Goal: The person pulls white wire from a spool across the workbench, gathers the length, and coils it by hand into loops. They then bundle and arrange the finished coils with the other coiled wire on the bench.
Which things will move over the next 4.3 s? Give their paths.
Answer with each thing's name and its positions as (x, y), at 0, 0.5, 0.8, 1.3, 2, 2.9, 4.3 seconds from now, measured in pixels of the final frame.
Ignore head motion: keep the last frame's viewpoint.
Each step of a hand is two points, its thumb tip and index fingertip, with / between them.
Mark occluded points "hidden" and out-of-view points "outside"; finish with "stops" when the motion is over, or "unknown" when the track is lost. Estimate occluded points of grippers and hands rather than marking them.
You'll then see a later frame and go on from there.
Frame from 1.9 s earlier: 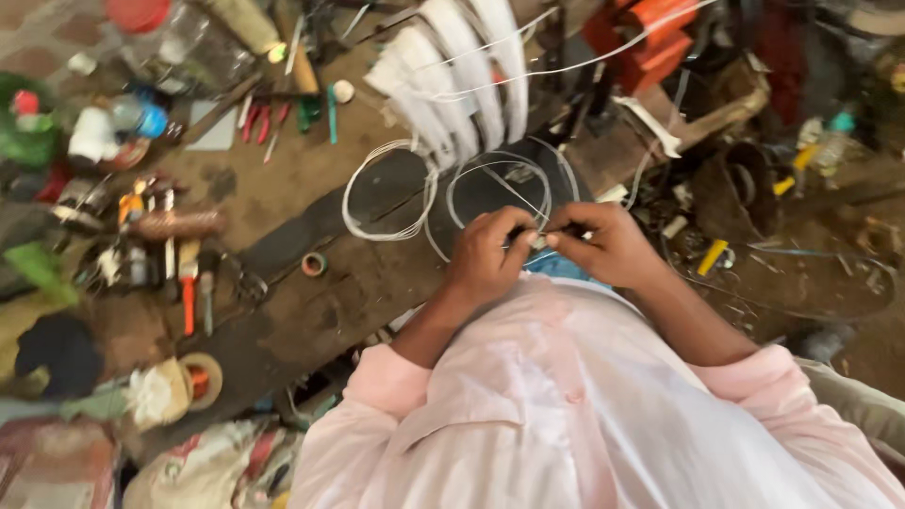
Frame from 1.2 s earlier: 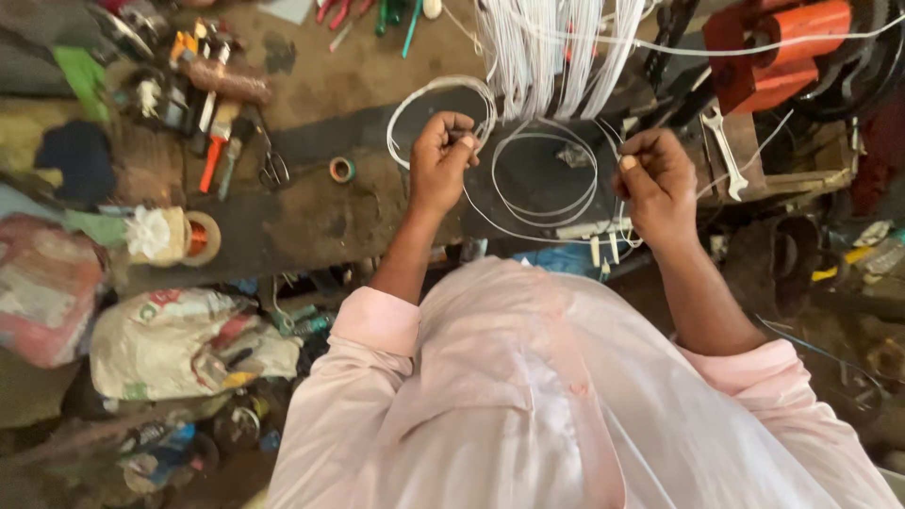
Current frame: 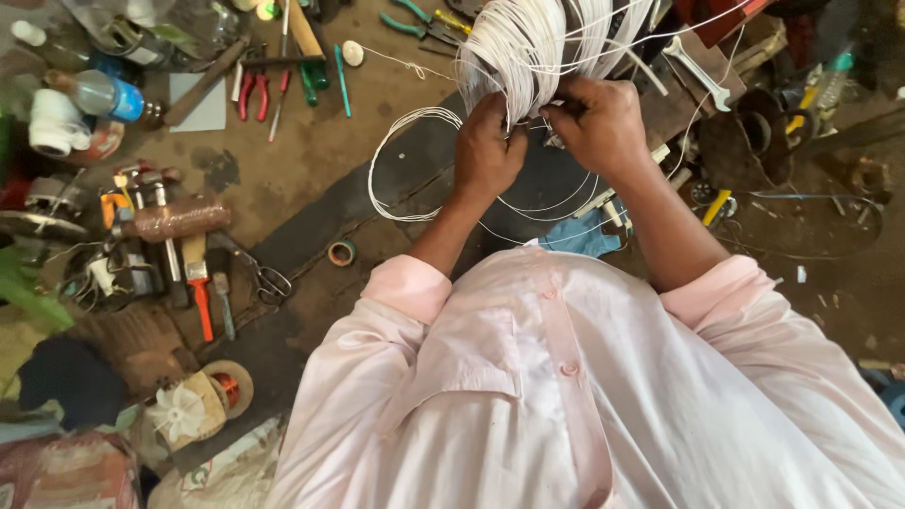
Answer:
thin white tie wire: (534, 124) (520, 117) (524, 110) (533, 106) (523, 104) (536, 106) (555, 112)
left hand: (521, 123)/(517, 95) (522, 115)/(515, 88) (523, 101)/(510, 88) (534, 92)/(511, 78) (516, 117)/(528, 104) (546, 90)/(556, 72) (555, 139)/(516, 93)
right hand: (546, 111)/(550, 94) (535, 104)/(553, 93) (536, 99)/(554, 88) (545, 94)/(557, 85) (531, 95)/(553, 81) (548, 97)/(569, 91) (584, 102)/(577, 91)

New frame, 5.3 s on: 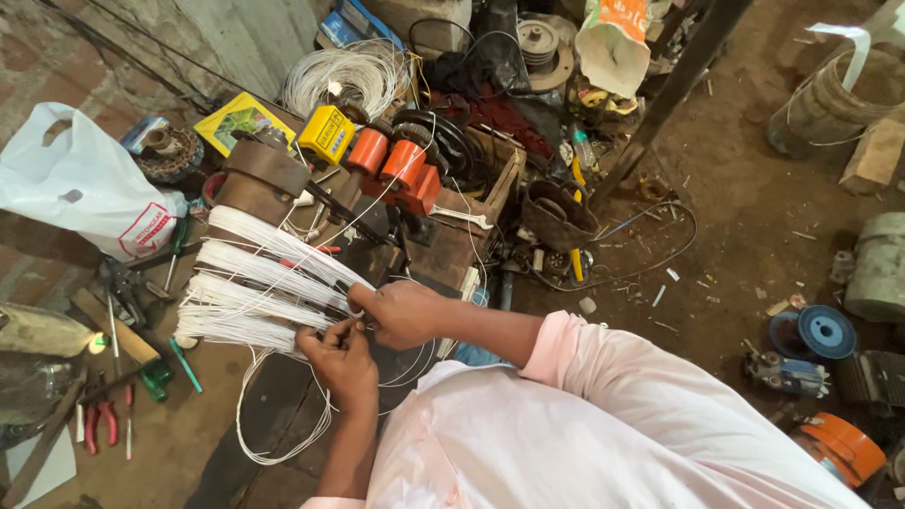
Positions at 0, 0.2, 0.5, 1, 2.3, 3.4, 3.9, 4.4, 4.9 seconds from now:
thin white tie wire: (356, 322) (361, 316) (357, 317) (356, 320) (333, 301) hidden (306, 316) (295, 338) (304, 327)
left hand: (360, 324)/(323, 319) (363, 324)/(324, 319) (363, 324)/(325, 317) (364, 322)/(323, 317) (379, 314)/(324, 298) (314, 323)/(314, 326) (307, 318)/(304, 329) (317, 344)/(306, 326) (310, 328)/(315, 324)
right hand: (376, 329)/(360, 305) (382, 325)/(363, 299) (376, 333)/(357, 307) (368, 327)/(361, 309) (331, 298)/(327, 292) (331, 300)/(332, 296) (312, 321)/(305, 309) (329, 344)/(304, 337) (329, 326)/(297, 326)

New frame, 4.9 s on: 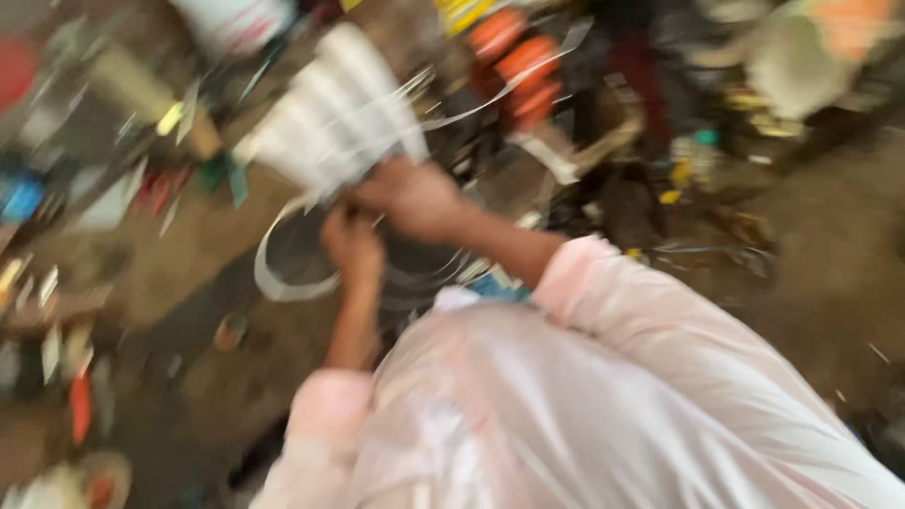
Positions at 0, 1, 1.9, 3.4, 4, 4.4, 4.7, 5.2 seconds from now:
thin white tie wire: (358, 198) (384, 183) (383, 180) (397, 204) (400, 201) (401, 200) (392, 203) (397, 197)
left hand: (363, 201)/(368, 200) (379, 185)/(372, 187) (369, 197)/(367, 185) (388, 197)/(393, 199) (390, 194)/(393, 197) (390, 191)/(392, 194) (381, 204)/(367, 192) (386, 198)/(379, 201)
right hand: (382, 208)/(353, 193) (423, 224)/(410, 186) (402, 181)/(398, 178) (415, 214)/(411, 208) (413, 199)/(413, 201) (408, 204)/(412, 206) (401, 202)/(406, 203) (402, 197)/(405, 199)

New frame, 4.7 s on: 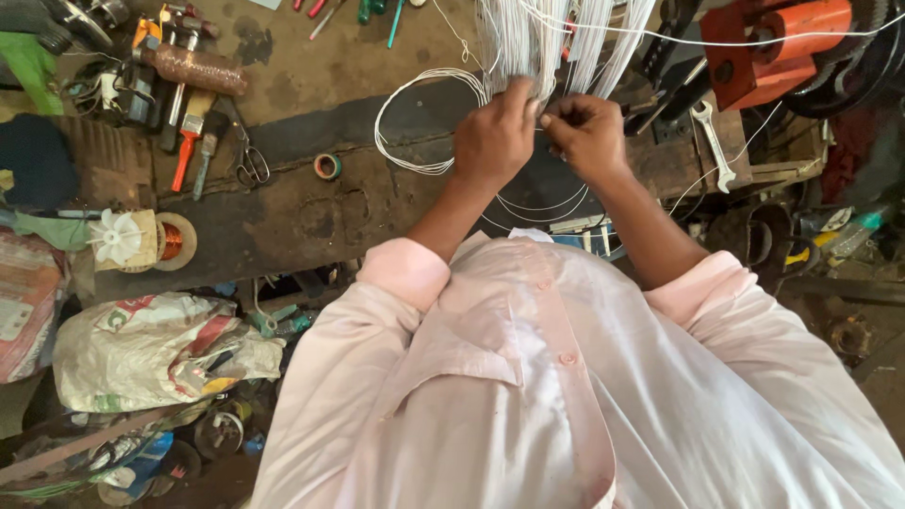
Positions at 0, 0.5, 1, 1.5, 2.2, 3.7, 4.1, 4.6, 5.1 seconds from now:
thin white tie wire: (542, 113) (552, 108) (549, 97) (554, 95) (546, 94) (556, 83) (554, 84) stops
left hand: (533, 107)/(528, 87) (546, 102)/(539, 101) (540, 107)/(541, 94) (543, 104)/(549, 85) (541, 101)/(529, 95) (546, 98)/(549, 87) (542, 90)/(539, 83) (540, 98)/(536, 91) (541, 90)/(541, 86)
right hand: (547, 118)/(551, 121) (552, 112)/(554, 116) (549, 97)/(549, 103) (555, 98)/(553, 98) (553, 95)/(561, 92) (562, 94)/(570, 87) (568, 99)/(570, 90) (552, 95)/(551, 86) (557, 101)/(560, 83)

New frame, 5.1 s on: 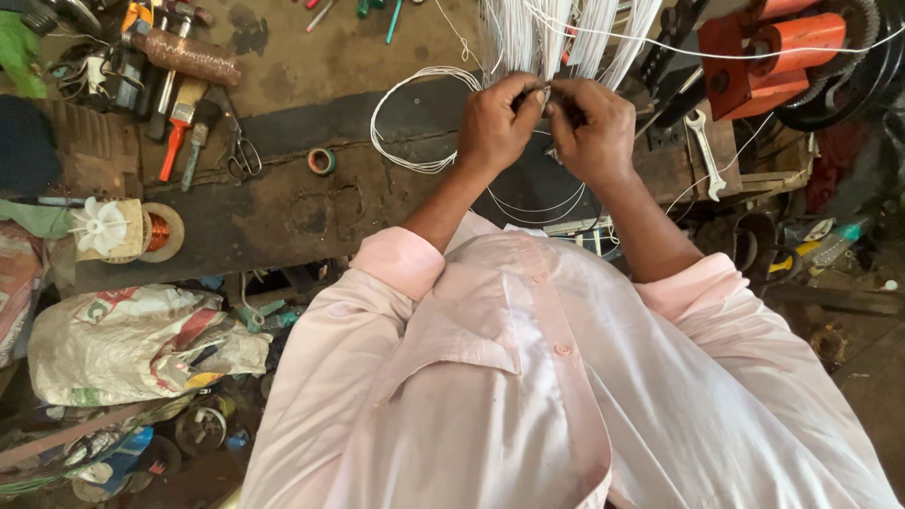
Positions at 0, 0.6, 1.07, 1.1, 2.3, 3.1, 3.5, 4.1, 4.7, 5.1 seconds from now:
left hand: (540, 92)/(540, 89) (539, 94)/(543, 87) (539, 143)/(536, 137) (541, 153)/(539, 145) (581, 98)/(569, 67) (570, 89)/(539, 61) (546, 83)/(533, 60) (538, 78)/(530, 65) (547, 79)/(531, 61) (546, 78)/(532, 72)
right hand: (556, 104)/(560, 86) (555, 95)/(551, 86) (557, 97)/(566, 86) (553, 106)/(562, 91) (611, 100)/(628, 74) (580, 99)/(593, 80) (572, 95)/(588, 73) (555, 89)/(554, 75) (558, 78)/(552, 53) (556, 78)/(552, 62)

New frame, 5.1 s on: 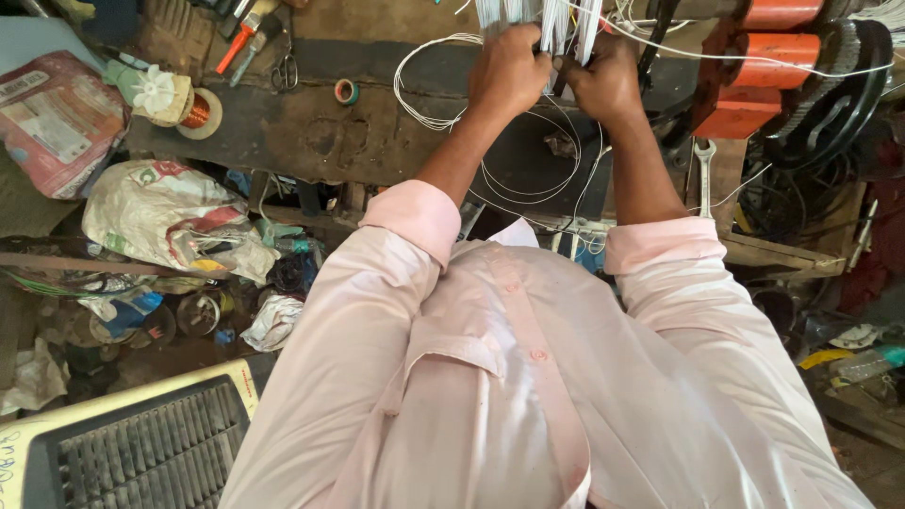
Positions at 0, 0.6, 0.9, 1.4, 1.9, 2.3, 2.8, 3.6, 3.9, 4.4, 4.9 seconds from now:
left hand: (547, 54)/(537, 47) (560, 45)/(547, 37) (563, 40)/(548, 34) (564, 40)/(554, 29) (573, 34)/(561, 29) (574, 49)/(579, 36) (565, 104)/(588, 62) (561, 89)/(559, 87) (553, 88)/(563, 80) (567, 96)/(576, 81) (575, 83)/(576, 76)
right hand: (559, 59)/(559, 42) (566, 73)/(572, 55) (570, 83)/(579, 69) (565, 55)/(571, 40) (571, 48)/(576, 39) (630, 84)/(630, 70) (582, 121)/(582, 105) (548, 121)/(557, 106) (548, 104)/(555, 101) (577, 95)/(588, 95) (572, 90)/(584, 94)

